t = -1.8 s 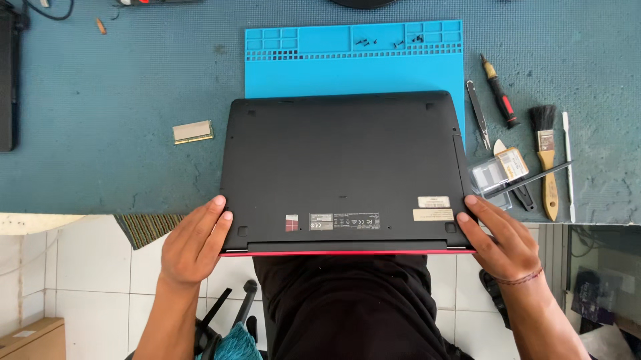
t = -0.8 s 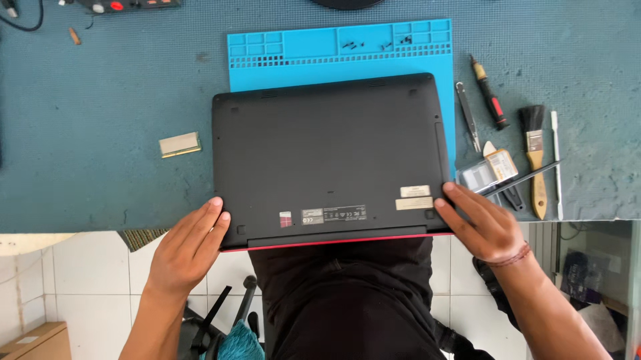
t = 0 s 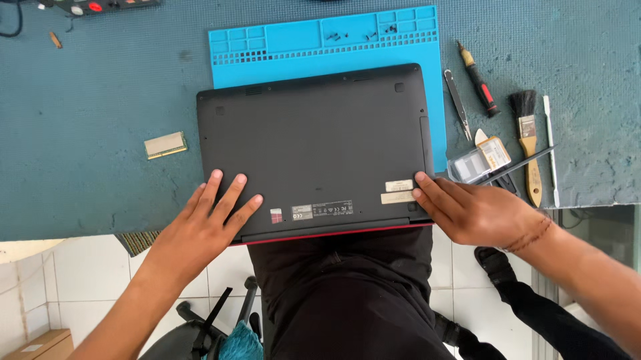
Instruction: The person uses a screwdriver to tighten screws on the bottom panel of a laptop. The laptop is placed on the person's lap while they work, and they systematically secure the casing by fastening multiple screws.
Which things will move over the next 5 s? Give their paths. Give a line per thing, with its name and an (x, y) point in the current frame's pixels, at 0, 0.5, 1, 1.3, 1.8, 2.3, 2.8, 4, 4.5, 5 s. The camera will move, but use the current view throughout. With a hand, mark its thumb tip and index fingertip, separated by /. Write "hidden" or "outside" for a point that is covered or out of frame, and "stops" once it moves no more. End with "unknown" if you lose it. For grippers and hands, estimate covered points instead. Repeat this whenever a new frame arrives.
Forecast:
black and red screwdriver: (478, 80) (478, 80) (478, 80) (478, 80) (478, 80) (478, 67) (454, 13) (403, 139) (390, 176) (382, 181)
left hand: (196, 213)/(257, 198) (213, 214)/(256, 199) (210, 211)/(261, 196) (192, 243)/(260, 192) (410, 200)/(421, 171) (423, 179)/(427, 141) (393, 166)/(388, 127) (356, 153)/(349, 125) (355, 178)/(354, 163) (347, 172)/(351, 171)
right hand: (436, 198)/(418, 192) (427, 202)/(414, 192) (429, 193)/(415, 190) (427, 205)/(408, 189) (456, 127)/(467, 121) (477, 84)/(486, 68) (452, 11)/(458, 2) (423, 134)/(420, 130) (400, 179)/(409, 177) (382, 185)/(395, 189)

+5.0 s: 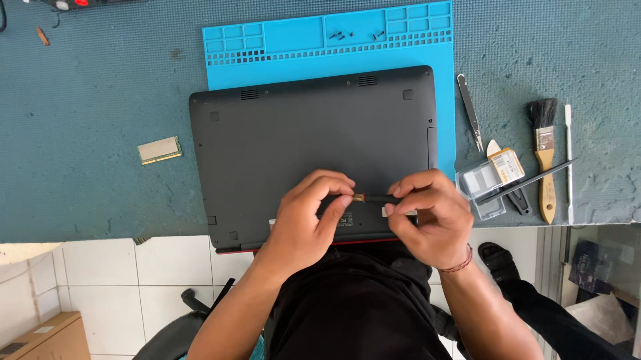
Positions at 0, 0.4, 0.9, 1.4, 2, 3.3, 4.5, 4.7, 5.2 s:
black and red screwdriver: (386, 199) (390, 195) (425, 194) (421, 194) (415, 178) (462, 43) (456, 53) stops
tiny black screw: hidden (341, 185) (355, 192) (355, 191) (356, 180) (431, 72) hidden hidden hidden
left hand: (348, 193)/(353, 191) (334, 190)/(340, 193) (351, 191)/(343, 189) (352, 192)/(347, 189) (353, 180)/(348, 179) (426, 140)/(418, 83) stops
right hand: (385, 204)/(399, 210) (393, 195)/(401, 203) (433, 197)/(455, 195) (426, 198)/(449, 198) (421, 182)/(436, 171) (453, 50)/(479, 6) (445, 54)/(474, 47) (441, 63)/(472, 35) (441, 58)/(486, 47)

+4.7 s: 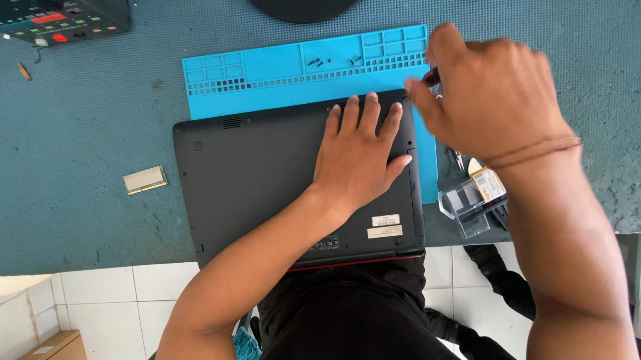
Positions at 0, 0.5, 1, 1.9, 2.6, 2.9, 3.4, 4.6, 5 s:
black and red screwdriver: (432, 77) (434, 77) (429, 81) (432, 74) (428, 78) (427, 80) (427, 78) (409, 137) (382, 191)
left hand: (406, 156)/(395, 106) (406, 156)/(396, 107) (406, 157)/(397, 106) (405, 155)/(396, 106) (395, 169)/(384, 113) (395, 169)/(384, 113) (395, 168)/(384, 112) (363, 178)/(348, 130) (315, 206)/(316, 200)
right hand: (416, 85)/(445, 59) (416, 81)/(459, 69) (427, 92)/(434, 54) (413, 78)/(454, 67) (423, 82)/(444, 68) (417, 85)/(454, 75) (426, 86)/(435, 65) (417, 128)/(425, 128) (390, 178)/(392, 187)

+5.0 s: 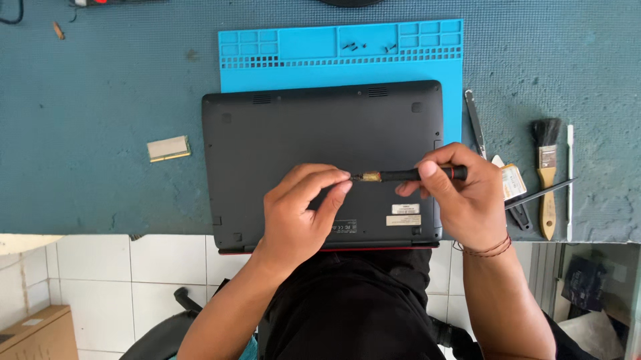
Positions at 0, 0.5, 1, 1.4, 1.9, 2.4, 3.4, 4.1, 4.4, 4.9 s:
black and red screwdriver: (411, 175) (410, 186) (404, 192) (400, 194) (419, 89) (384, 69) (371, 76) (374, 76) (376, 80) (377, 73)
tiny black screw: (352, 178) (328, 188) (332, 198) (331, 200) (365, 106) (355, 91) hidden hidden hidden hidden
left hand: (347, 182)/(348, 177) (332, 193)/(325, 191) (333, 199)/(328, 204) (336, 200)/(328, 208) (357, 161)/(344, 119) (367, 157)/(351, 105) stops
right hand: (421, 162)/(421, 172) (432, 176)/(420, 181) (419, 182)/(413, 185) (410, 176)/(407, 201) (413, 91)/(442, 62) (388, 72)/(384, 49) (372, 78)/(378, 65) (375, 74)/(378, 61) (379, 84)/(376, 62) (364, 74)/(406, 53)

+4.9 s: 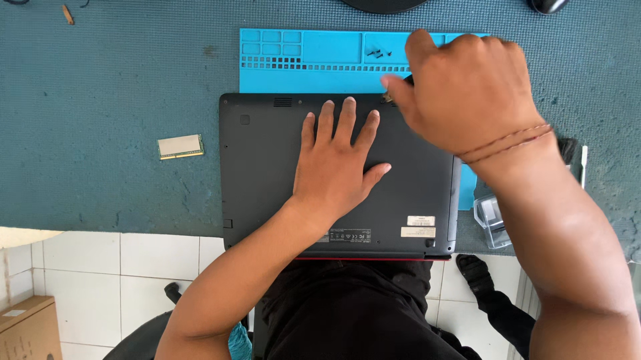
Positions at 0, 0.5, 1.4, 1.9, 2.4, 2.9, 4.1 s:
right hand: (392, 82)/(438, 65) (399, 90)/(428, 73) (397, 83)/(436, 68) (402, 99)/(407, 79) (392, 80)/(434, 72) (405, 93)/(410, 70) (393, 89)/(422, 71)

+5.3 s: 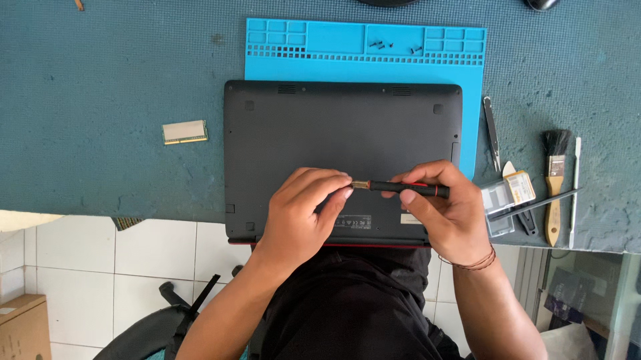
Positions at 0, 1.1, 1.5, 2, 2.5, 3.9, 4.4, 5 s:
black and red screwdriver: (401, 187) (410, 213) (396, 210) (363, 122) (311, 58) (312, 65) (301, 73) (304, 75)
tiny black screw: (351, 184) (344, 217) (331, 210) (313, 140) (283, 79) hidden hidden hidden
left hand: (349, 188)/(354, 181) (340, 217)/(341, 215) (326, 208)/(332, 209) (307, 168)/(291, 131) (320, 154)/(295, 107) stops
right hand: (403, 189)/(405, 179) (423, 212)/(425, 204) (399, 212)/(401, 206) (355, 126)/(373, 102) (313, 62)/(297, 24) (293, 62)/(324, 55) (304, 80)/(306, 62) (303, 83)/(307, 52)

